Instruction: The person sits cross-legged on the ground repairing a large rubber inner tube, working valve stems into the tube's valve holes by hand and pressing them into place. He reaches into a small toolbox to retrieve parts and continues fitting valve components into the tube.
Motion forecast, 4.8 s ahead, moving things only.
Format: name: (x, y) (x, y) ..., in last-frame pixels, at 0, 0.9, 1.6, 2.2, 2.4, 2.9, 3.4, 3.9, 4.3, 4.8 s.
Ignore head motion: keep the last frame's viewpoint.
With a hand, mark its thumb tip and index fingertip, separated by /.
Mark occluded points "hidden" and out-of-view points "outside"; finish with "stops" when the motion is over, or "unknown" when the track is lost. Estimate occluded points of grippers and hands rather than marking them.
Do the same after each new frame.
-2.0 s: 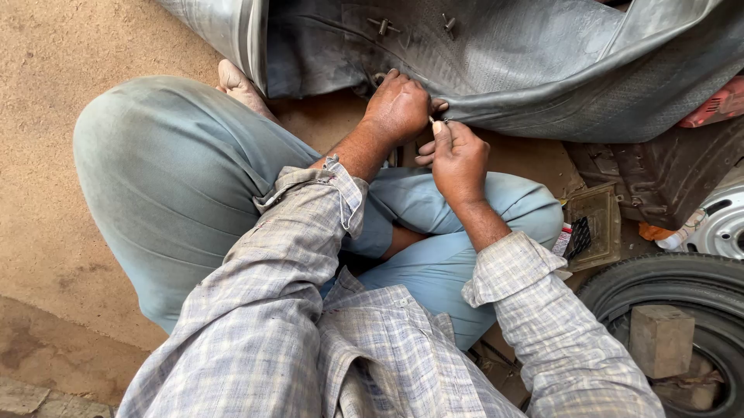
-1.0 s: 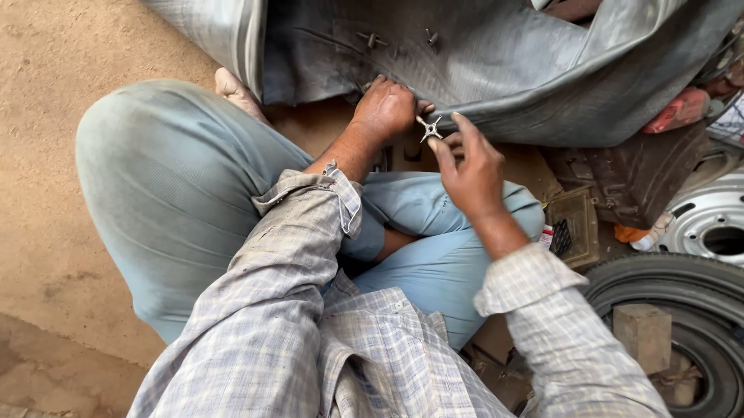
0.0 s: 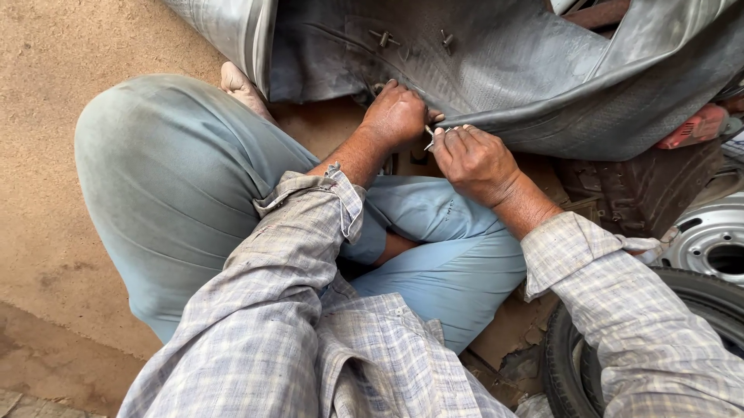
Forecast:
large grey rubber inner tube: (484, 70) (483, 70) (481, 71) (478, 68) (478, 69) (469, 70) (478, 61) (477, 51) (479, 64) (471, 71)
four-pointed star valve tool: (434, 138) (435, 136) (436, 133) (436, 130) (436, 133) (454, 131) (456, 129) (460, 141) (459, 147) (463, 148)
left hand: (435, 114)/(416, 117) (441, 115)/(423, 119) (442, 113)/(423, 115) (439, 107)/(416, 110) (438, 112)/(414, 113) (432, 99)/(410, 113) (435, 60)/(411, 94) (440, 51)/(420, 88) (440, 49)/(421, 83) (422, 29)/(409, 58)
right hand: (437, 146)/(441, 133) (433, 142)/(442, 131) (433, 135)/(441, 133) (440, 126)/(435, 139) (440, 129)/(433, 142) (459, 127)/(453, 137) (464, 126)/(455, 124) (467, 141)/(459, 136) (467, 149)/(459, 144) (469, 150)/(462, 144)

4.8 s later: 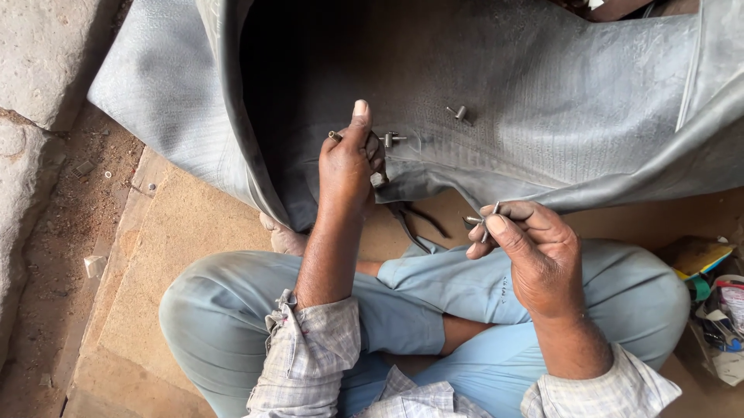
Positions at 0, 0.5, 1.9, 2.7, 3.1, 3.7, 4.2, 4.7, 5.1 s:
large grey rubber inner tube: (465, 102) (468, 106) (480, 118) (458, 104) (442, 95) (461, 103) (460, 104) (467, 110) (461, 107)
four-pointed star valve tool: (488, 222) (484, 222) (476, 229) hidden hidden hidden (422, 149) stops
left hand: (362, 103)/(360, 147) (365, 105)/(365, 149) (382, 227)/(394, 211) (410, 264)/(417, 259) (420, 262)/(419, 256) (425, 259)/(418, 251) (421, 268)/(422, 262) (410, 278)/(415, 269) (418, 273)/(418, 264)
right hand: (498, 223)/(487, 215) (491, 225)/(488, 198) (478, 232)/(474, 216) (421, 156)/(418, 148) (395, 132)/(397, 126) (394, 135)/(396, 133) (444, 177)/(456, 169) (450, 217)/(445, 186) (429, 163)/(433, 165)

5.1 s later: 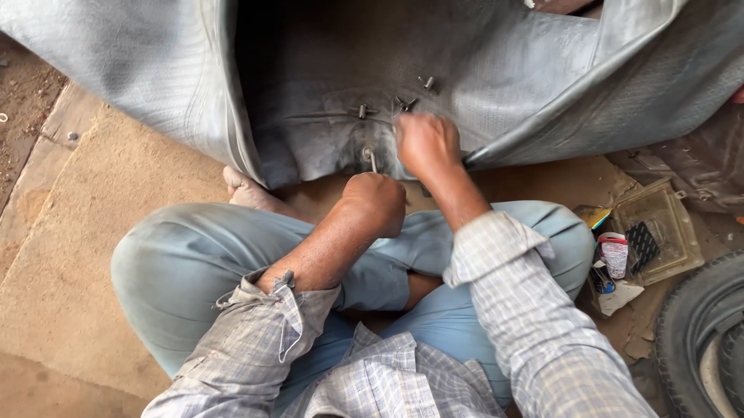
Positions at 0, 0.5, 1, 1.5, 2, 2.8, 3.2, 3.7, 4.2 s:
large grey rubber inner tube: (436, 75) (431, 76) (442, 69) (426, 66) (428, 64) (430, 69) (422, 62) (432, 50) (426, 62)
cross-shaped valve tool with barrel centre: (363, 111) (361, 113) (382, 87) (368, 66) (368, 66) (368, 66) (368, 66) (375, 52) (435, 120)
left hand: (389, 215)/(386, 211) (385, 215)/(384, 210) (385, 215)/(387, 209) (387, 207)/(390, 208) (394, 189)/(397, 191) (407, 137)/(400, 126) (416, 141)/(397, 128) (418, 130)/(402, 128) (411, 131)/(413, 109)
right hand: (400, 125)/(402, 129) (370, 113)/(369, 106) (390, 92)/(396, 86) (383, 112)/(364, 113) (384, 104)/(390, 97) (409, 136)/(409, 131) (427, 91)/(424, 73) (367, 63)/(379, 55) (435, 131)/(441, 108)

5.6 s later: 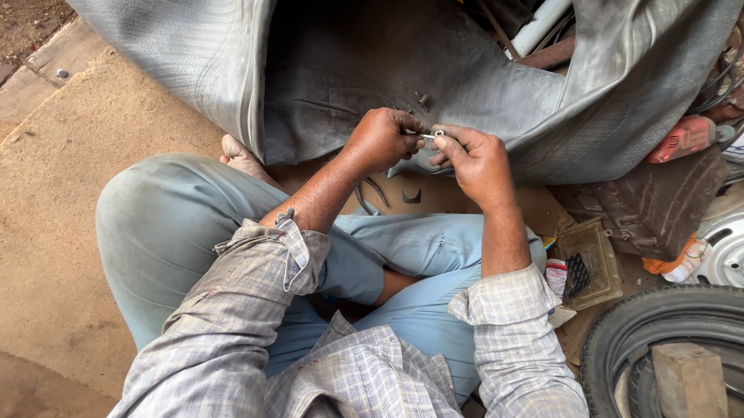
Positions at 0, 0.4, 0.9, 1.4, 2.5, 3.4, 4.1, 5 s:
cross-shaped valve tool with barrel centre: (438, 135) (433, 136) (441, 145) hidden (431, 140) (437, 143) (421, 152) (419, 158)
left hand: (424, 142)/(428, 131) (422, 126)/(422, 138) (437, 148)/(417, 151) (432, 140)/(404, 145) (427, 124)/(400, 143) (430, 134)/(411, 142) (415, 152)/(419, 141) (409, 154)/(415, 144)
right hand: (437, 140)/(433, 129) (435, 139)/(439, 120) (431, 149)/(427, 129) (423, 140)/(437, 143) (412, 142)/(419, 120) (421, 147)/(420, 127) (442, 156)/(428, 138) (422, 166)/(427, 149)

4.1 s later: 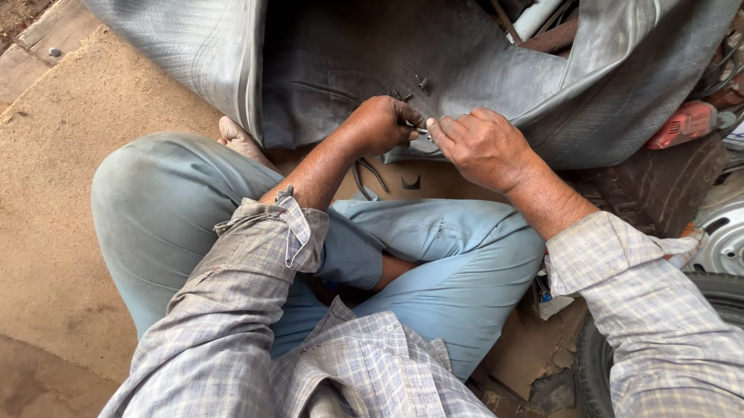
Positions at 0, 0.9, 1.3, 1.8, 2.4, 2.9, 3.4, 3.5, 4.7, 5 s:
right hand: (448, 138)/(434, 120) (427, 149)/(432, 132) (425, 148)/(433, 133) (444, 144)/(449, 144) (424, 155)/(448, 152) (418, 151)/(440, 150) (419, 144)/(440, 154) (419, 142)/(439, 154) (424, 142)/(448, 151) (443, 145)/(430, 119)

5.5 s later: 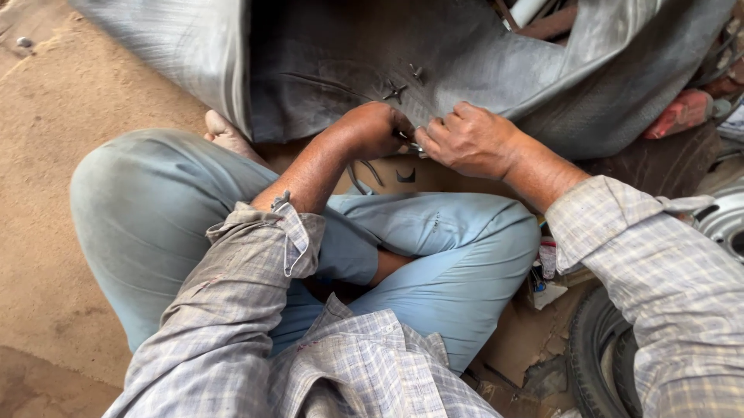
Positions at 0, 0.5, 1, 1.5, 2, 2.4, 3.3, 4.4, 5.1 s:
cross-shaped valve tool with barrel centre: (420, 150) (416, 144) (419, 145) (425, 138) (425, 137) (425, 138) (420, 140) (421, 133) (419, 129)
left hand: (404, 151)/(411, 137) (404, 143)/(408, 133) (406, 144)/(409, 134) (409, 139)/(410, 130) (410, 138)/(410, 129) (410, 137)/(410, 126) (406, 140)/(410, 130) (405, 137)/(407, 126) (405, 134)/(404, 122)
right hand: (435, 146)/(422, 127) (427, 150)/(417, 126) (430, 143)/(431, 129) (415, 136)/(427, 148) (425, 134)/(433, 139) (425, 150)/(430, 129) (419, 133)/(426, 156) (417, 128)/(416, 150) (410, 129)/(424, 139)

